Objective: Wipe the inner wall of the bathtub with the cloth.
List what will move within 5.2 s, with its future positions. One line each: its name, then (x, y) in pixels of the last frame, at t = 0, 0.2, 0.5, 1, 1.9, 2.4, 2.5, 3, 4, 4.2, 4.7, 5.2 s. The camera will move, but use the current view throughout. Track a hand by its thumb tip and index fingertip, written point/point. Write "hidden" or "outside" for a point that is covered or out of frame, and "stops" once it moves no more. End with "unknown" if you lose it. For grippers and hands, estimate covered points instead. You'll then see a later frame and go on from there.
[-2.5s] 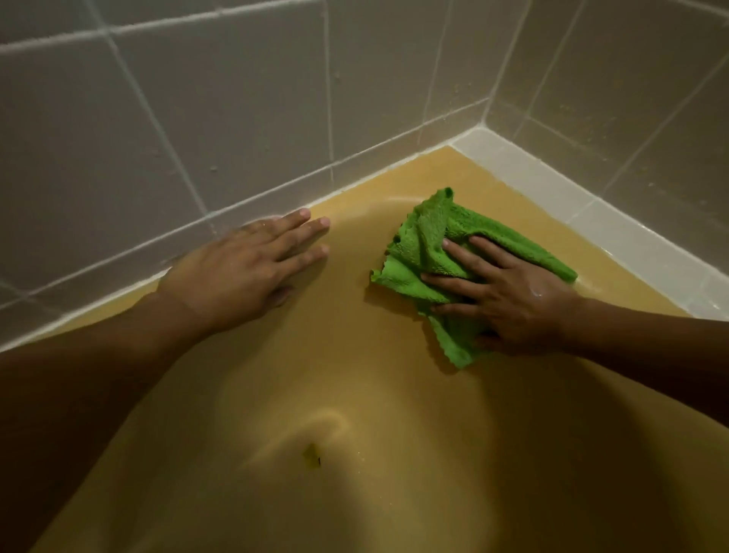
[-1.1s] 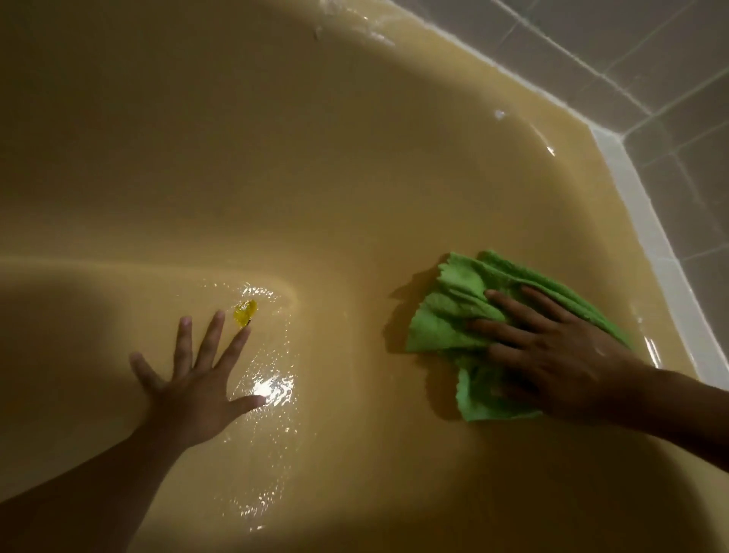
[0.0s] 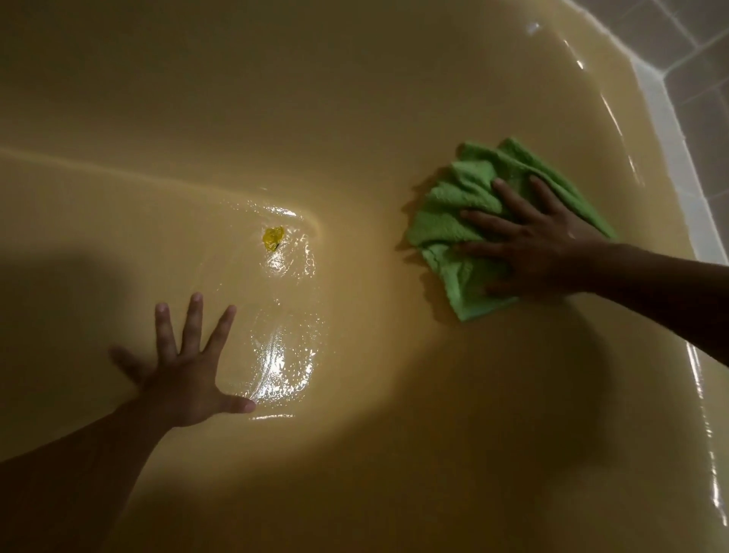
green cleaning cloth: (496, 226) (446, 237) (479, 339) (394, 234) (339, 240) (332, 352) (333, 333) (212, 251) (146, 252) (172, 343) (243, 258) (109, 337)
left hand: (266, 414)/(230, 310) (264, 416)/(229, 310) (250, 417)/(223, 313) (245, 407)/(214, 307) (203, 404)/(179, 296) (168, 392)/(139, 292) (161, 393)/(128, 291) (146, 393)/(111, 288) (45, 410)/(16, 287) (27, 411)/outside outside outside
right hand: (484, 291)/(461, 243) (440, 302)/(415, 254) (493, 402)/(453, 352) (385, 291)/(367, 248) (314, 287)/(314, 241) (338, 415)/(313, 375) (325, 376)/(307, 333) (188, 310)/(179, 256) (120, 321)/(107, 257) (169, 415)/(140, 355) (207, 308)/(220, 248) (102, 415)/(67, 348)

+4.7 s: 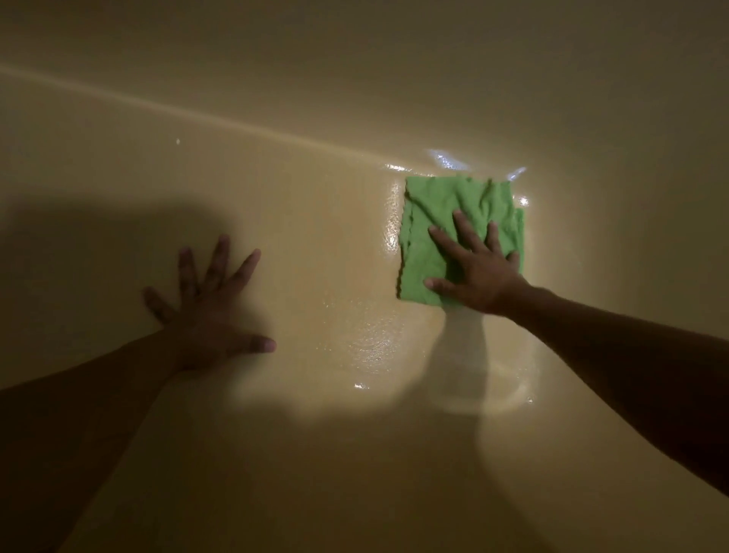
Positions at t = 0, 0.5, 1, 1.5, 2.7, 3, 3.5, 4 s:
green cleaning cloth: (461, 237) (354, 301) (413, 216) (279, 273) (201, 264) (261, 271) (191, 148) (178, 300)
left hand: (279, 353)/(254, 251) (259, 346)/(237, 243) (231, 337)/(210, 235) (206, 322)/(176, 220) (113, 305)/(86, 210) (87, 307)/(48, 210) (49, 301)/(14, 199) (40, 288)/outside
right hand: (425, 284)/(434, 226) (349, 370)/(324, 307) (375, 267)/(386, 208) (262, 343)/(244, 275) (187, 338)/(163, 267) (250, 336)/(250, 258) (155, 220)/(167, 148) (171, 385)/(145, 301)

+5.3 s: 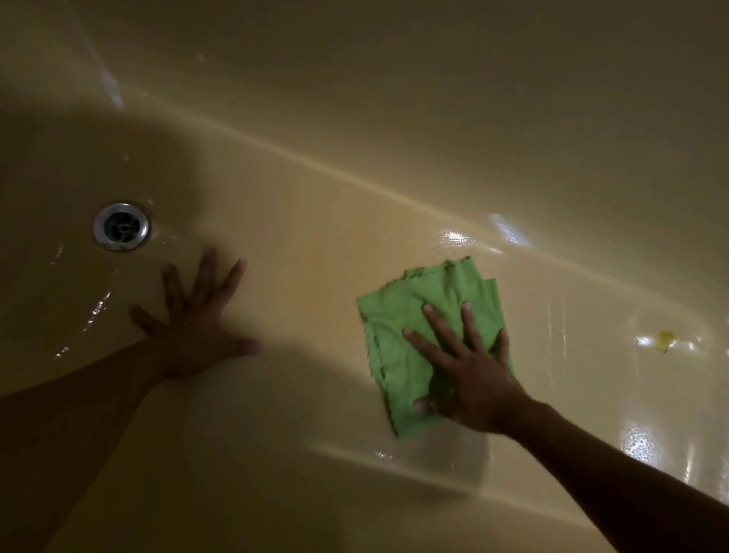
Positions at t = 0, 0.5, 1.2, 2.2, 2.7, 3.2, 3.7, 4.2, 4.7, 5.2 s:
green cleaning cloth: (433, 340) (352, 217) (405, 297) (306, 322) (375, 211) (254, 223) (309, 258) (227, 125) (113, 171) (237, 103)
left hand: (267, 354)/(243, 265) (256, 334)/(237, 244) (201, 334)/(176, 254) (181, 322)/(154, 246) (166, 319)/(123, 244) (171, 316)/(95, 234) (150, 316)/(94, 212) (93, 308)/(68, 209) (38, 302)/outside (27, 305)/outside
right hand: (415, 409)/(410, 327) (303, 277)/(323, 206) (383, 362)/(388, 282) (283, 400)/(279, 316) (322, 263)/(357, 199) (217, 291)/(221, 219) (270, 312)/(295, 246) (160, 172)/(200, 110) (90, 245)/(73, 176) (182, 152)/(220, 83)

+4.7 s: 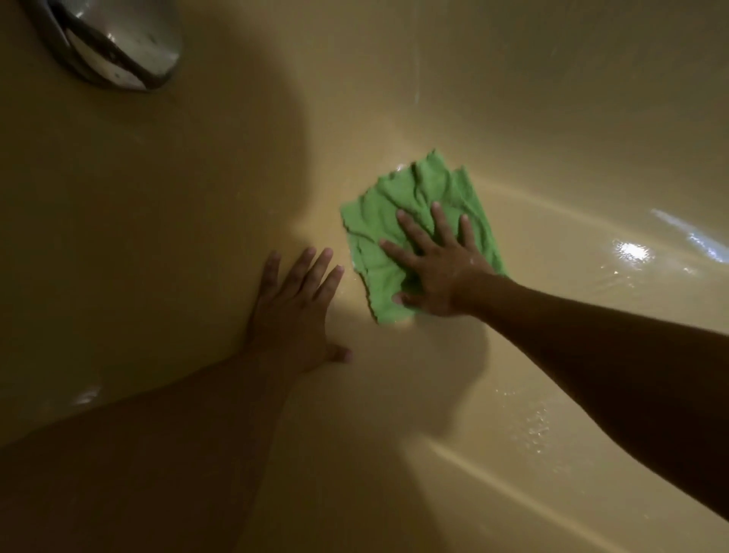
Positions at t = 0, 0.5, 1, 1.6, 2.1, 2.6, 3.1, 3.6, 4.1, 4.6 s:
green cleaning cloth: (419, 234) (561, 172) (379, 257) (523, 387) (367, 356) (440, 485) outside outside hidden hidden
left hand: (360, 347)/(340, 256) (353, 349)/(334, 262) (310, 365)/(303, 274) (300, 432)/(290, 312) (300, 451)/(285, 332) (289, 514)/(263, 429) outside/(403, 404) unknown
right hand: (393, 298)/(384, 237) (486, 217)/(536, 152) (348, 291)/(339, 248) (503, 431)/(482, 378) (339, 399)/(318, 358) (433, 516)/(412, 492) outside/(510, 543) outside outside unknown

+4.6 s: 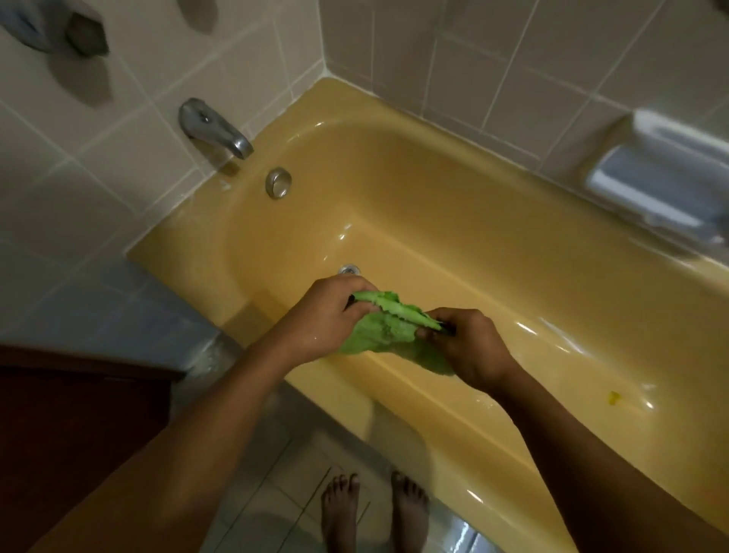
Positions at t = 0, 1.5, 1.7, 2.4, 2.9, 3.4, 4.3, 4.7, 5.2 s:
green cleaning cloth: (393, 328) hidden hidden hidden hidden outside outside outside outside

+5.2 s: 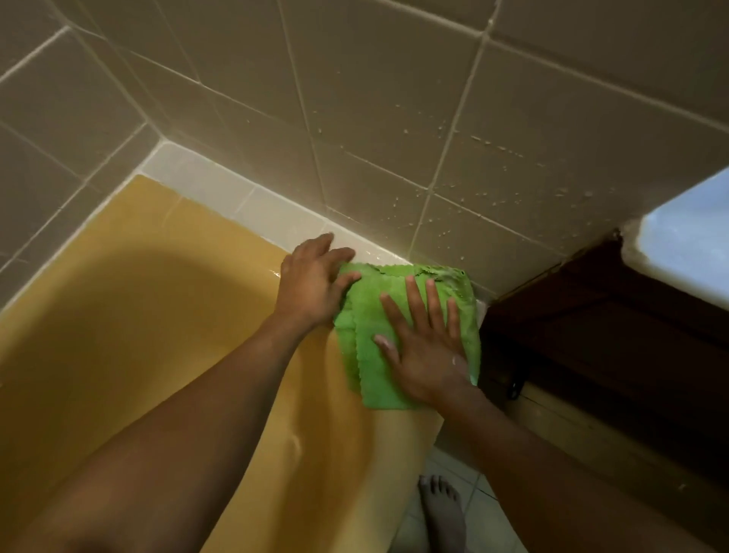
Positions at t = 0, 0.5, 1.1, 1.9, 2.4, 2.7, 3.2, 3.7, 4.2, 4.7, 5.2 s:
green cleaning cloth: (404, 333) (397, 340) (376, 328) (395, 329) (361, 311) (395, 327) (359, 312) (303, 267) (309, 266) (298, 264) (248, 242)
left hand: (358, 271)/(350, 252) (322, 271)/(308, 231) (280, 256)/(273, 222) (252, 238)/(244, 206) (253, 237)/(246, 205) (254, 237)/(245, 205) (252, 236)/(244, 205) (225, 226)/(221, 198) (176, 228)/(164, 198) (138, 249)/(132, 209) (96, 286)/(105, 247)
right hand: (381, 335)/(390, 291) (368, 348)/(375, 303) (354, 341)/(356, 297) (367, 332)/(383, 291) (338, 326)/(338, 284) (370, 328)/(386, 287) (337, 327)/(335, 285) (277, 279)/(279, 243) (280, 269)/(289, 233) (272, 273)/(276, 234) (227, 259)/(223, 223)

